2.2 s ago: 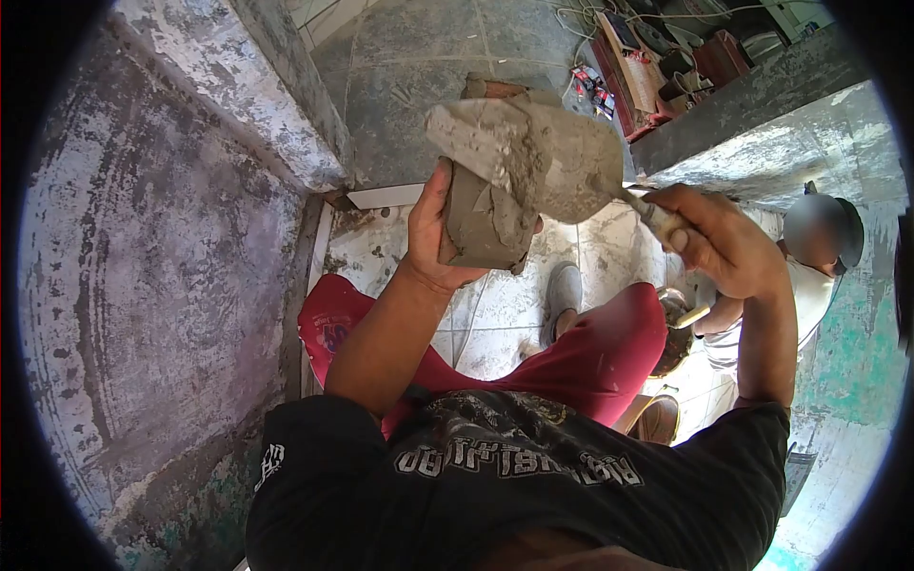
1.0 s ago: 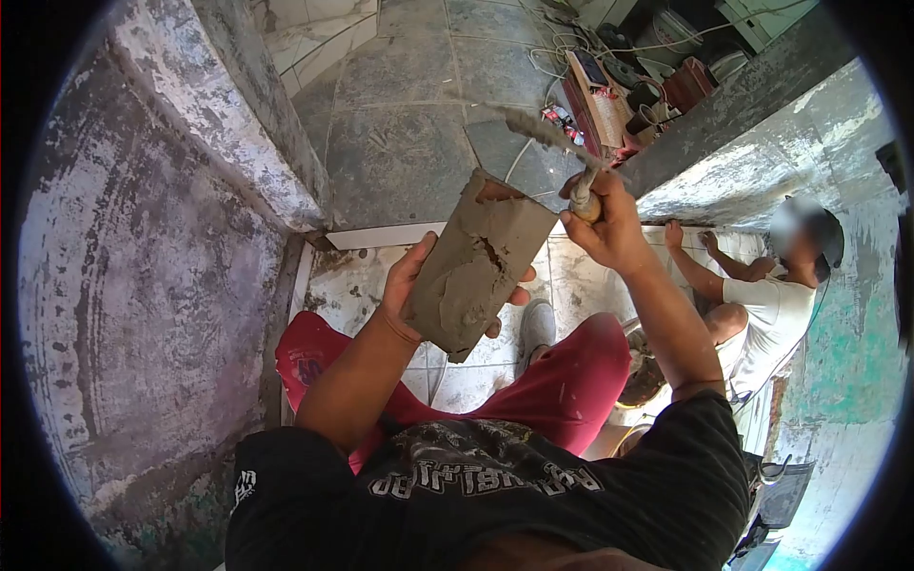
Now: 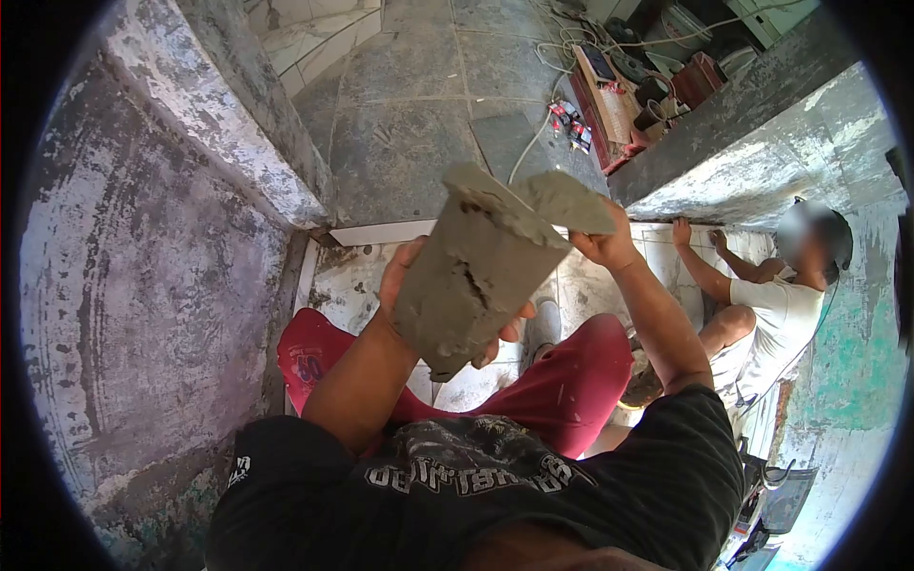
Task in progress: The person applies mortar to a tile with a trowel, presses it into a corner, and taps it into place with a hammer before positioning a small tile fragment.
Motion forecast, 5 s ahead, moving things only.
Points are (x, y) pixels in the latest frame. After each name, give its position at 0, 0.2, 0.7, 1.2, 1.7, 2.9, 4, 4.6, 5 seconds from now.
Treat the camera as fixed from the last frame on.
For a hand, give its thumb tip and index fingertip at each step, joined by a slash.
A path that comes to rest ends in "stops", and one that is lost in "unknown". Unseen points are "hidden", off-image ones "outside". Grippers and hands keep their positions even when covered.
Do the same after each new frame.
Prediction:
small white tile with mortar backing: (476, 274) (442, 256) (450, 243) (448, 234) (435, 253) (368, 210) (413, 228) (358, 226) (345, 228)
wooden-handled mortar trowel: (564, 204) (606, 159) (566, 185) (482, 190) (458, 204) (544, 169) (625, 488) (619, 482) (620, 499)
left hand: (413, 232)/(517, 244) (372, 222)/(478, 223) (417, 228)/(462, 211) (432, 224)/(448, 172) (414, 223)/(434, 173) (313, 221)/(369, 164) (388, 218)/(436, 186) (335, 228)/(358, 180) (317, 232)/(344, 190)
right hand: (569, 232)/(573, 216) (590, 227)/(597, 209) (634, 229)/(615, 231) (566, 256)/(570, 254) (529, 285)/(539, 265) (613, 267)/(600, 256) (623, 511)/(620, 514) (620, 504)/(623, 501) (621, 499)/(625, 496)

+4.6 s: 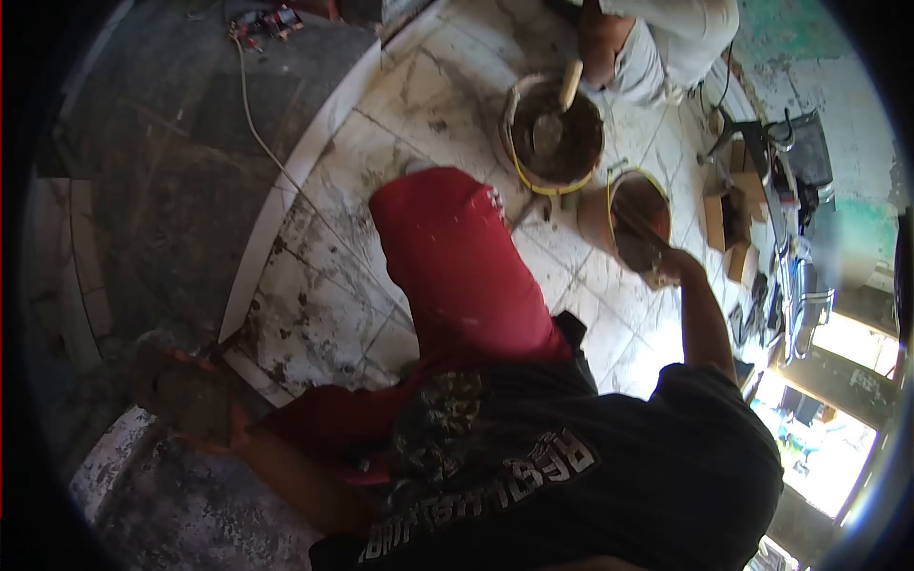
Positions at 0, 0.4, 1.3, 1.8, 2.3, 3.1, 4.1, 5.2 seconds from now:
small white tile with mortar backing: (186, 395) (187, 404) (211, 393) (249, 345) (238, 344) (244, 360) (232, 370) (231, 356)
wooden-handled mortar trowel: (638, 253) (653, 269) hidden hidden hidden hidden hidden hidden
left hand: (178, 433)/(151, 369) (180, 444)/(158, 381) (201, 426)/(189, 378) (241, 375)/(242, 348) (232, 371)/(241, 356) (245, 376)/(249, 355) (256, 384)/(260, 381) (237, 356)/(241, 331)
right hand: (658, 275)/(658, 267) (654, 270)/(656, 263) (616, 241)/(620, 199) (243, 295)/(210, 282) (219, 329)/(212, 321) (230, 351)/(226, 345) (213, 343)/(211, 335) (224, 367)/(219, 361)

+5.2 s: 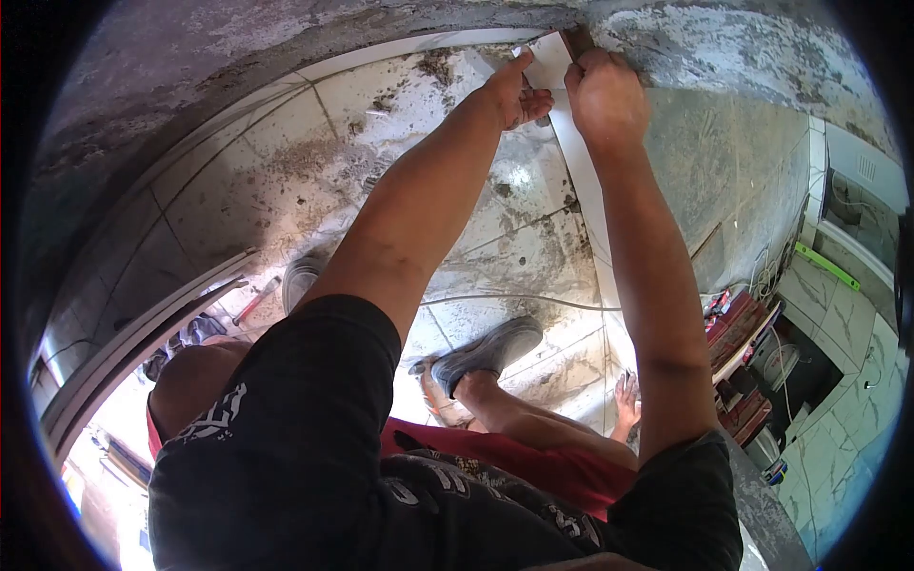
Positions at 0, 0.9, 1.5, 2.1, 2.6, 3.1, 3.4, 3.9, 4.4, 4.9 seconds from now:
left hand: (526, 50)/(540, 81) (544, 50)/(544, 72) (547, 47)/(547, 72) (547, 47)/(536, 72) (562, 76)/(526, 54) (566, 80)/(533, 51) (553, 79)/(531, 52) (543, 63)/(528, 49) (559, 60)/(529, 45) (558, 60)/(525, 45)
right hand: (577, 66)/(588, 67) (574, 53)/(586, 53) (583, 68)/(584, 60) (586, 71)/(582, 58) (582, 69)/(580, 57) (587, 72)/(583, 65) (591, 84)/(587, 67) (634, 142)/(641, 131) (585, 90)/(589, 67) (579, 92)/(583, 64)

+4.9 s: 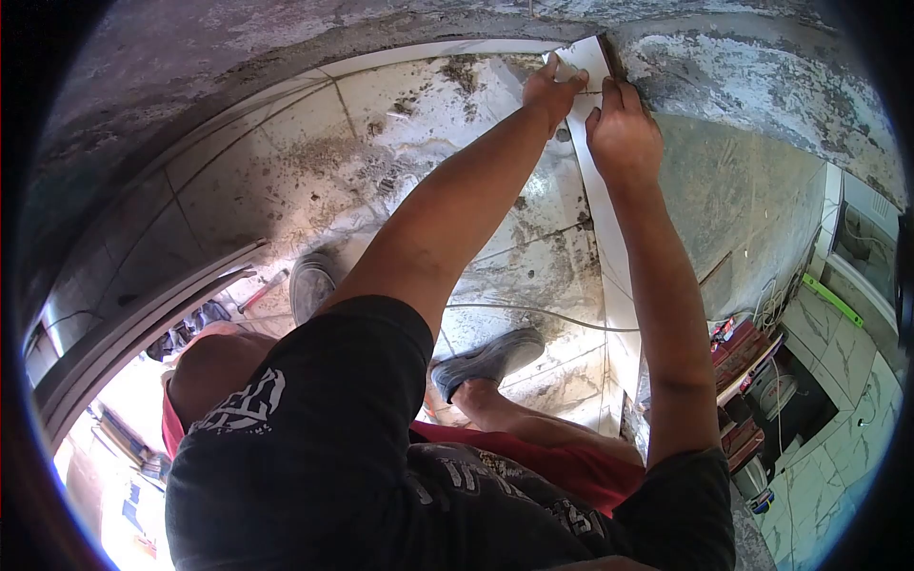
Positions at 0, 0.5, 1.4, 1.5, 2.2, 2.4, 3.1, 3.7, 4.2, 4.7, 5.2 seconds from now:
left hand: (585, 77)/(552, 58) (532, 95)/(512, 75) (561, 91)/(552, 66) (578, 100)/(566, 70) (590, 103)/(568, 79) (591, 104)/(583, 78) (555, 72)/(554, 57) (547, 55)/(559, 63) (561, 77)/(567, 75) (563, 78)/(556, 58) (549, 77)/(559, 69)
right hand: (603, 112)/(609, 84) (641, 148)/(653, 125) (634, 140)/(647, 126) (635, 142)/(647, 129) (625, 140)/(634, 116) (600, 124)/(599, 95) (588, 131)/(594, 98) (555, 125)/(558, 97) (571, 182)/(571, 167) (690, 183)/(703, 172) (701, 187)/(705, 171)

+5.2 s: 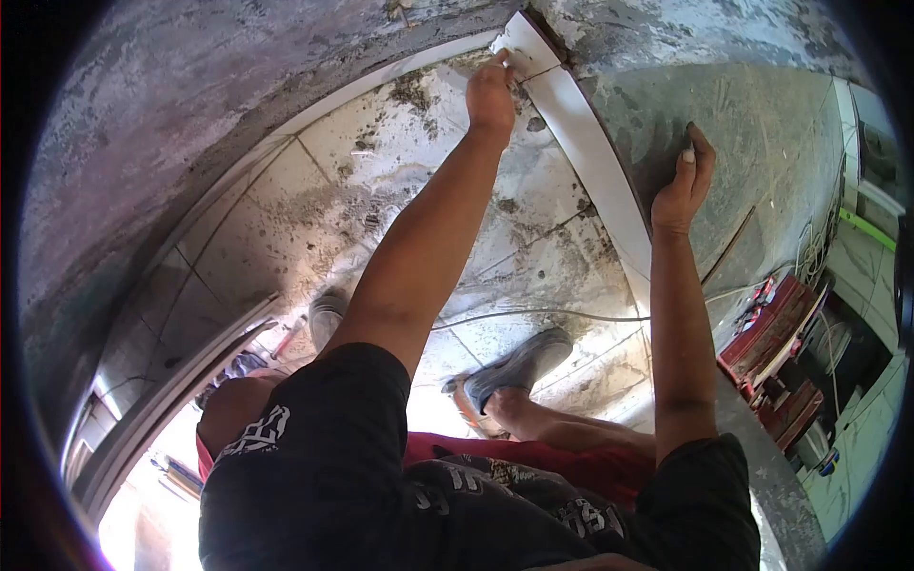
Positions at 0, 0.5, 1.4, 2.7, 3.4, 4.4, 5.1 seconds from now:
left hand: (497, 68)/(508, 56) (515, 60)/(507, 44) (508, 63)/(518, 62) (509, 38)/(526, 52) (510, 60)/(529, 62) (503, 57)/(523, 56) (440, 108)/(456, 94)
right hand: (689, 146)/(693, 124) (689, 149)/(692, 129) (530, 146)/(531, 121) (532, 121)/(534, 77) (534, 120)/(555, 68) (529, 117)/(531, 69) (514, 104)/(510, 51)

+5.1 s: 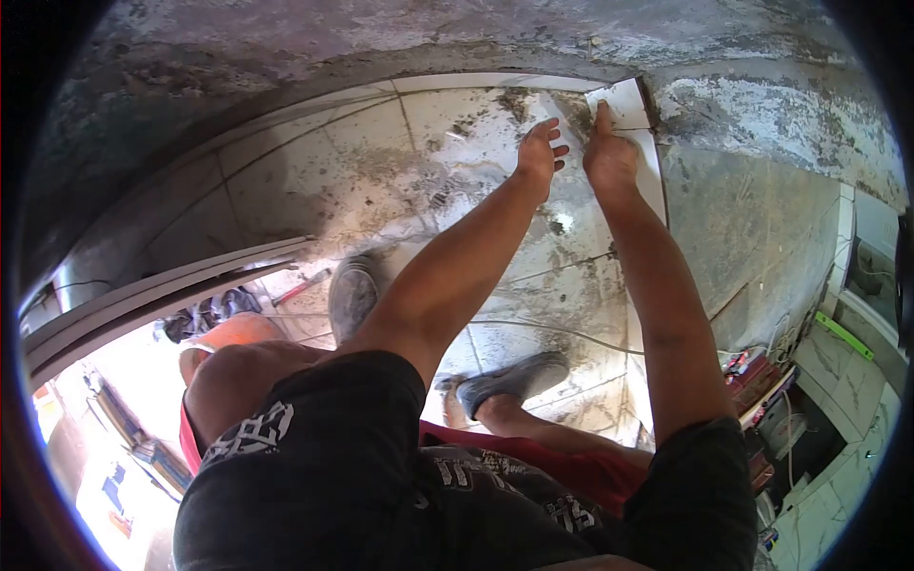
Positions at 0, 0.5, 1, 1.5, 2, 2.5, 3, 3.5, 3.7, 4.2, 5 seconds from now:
left hand: (547, 126)/(556, 121) (560, 179)/(557, 174) (505, 192)/(501, 170) (507, 193)/(500, 182) (502, 171)/(507, 155) (502, 146)/(505, 131) (500, 142)/(502, 128) (497, 142)/(499, 130) (499, 146)/(499, 136) (506, 153)/(507, 142) (554, 145)/(562, 113)
right hand: (595, 146)/(607, 104) (580, 188)/(585, 176) (584, 179)/(589, 163) (595, 164)/(606, 137) (604, 184)/(608, 158) (602, 165)/(605, 135) (595, 158)/(599, 139) (601, 172)/(606, 149) (601, 164)/(606, 143) (595, 155)/(600, 134) (506, 205)/(543, 191)

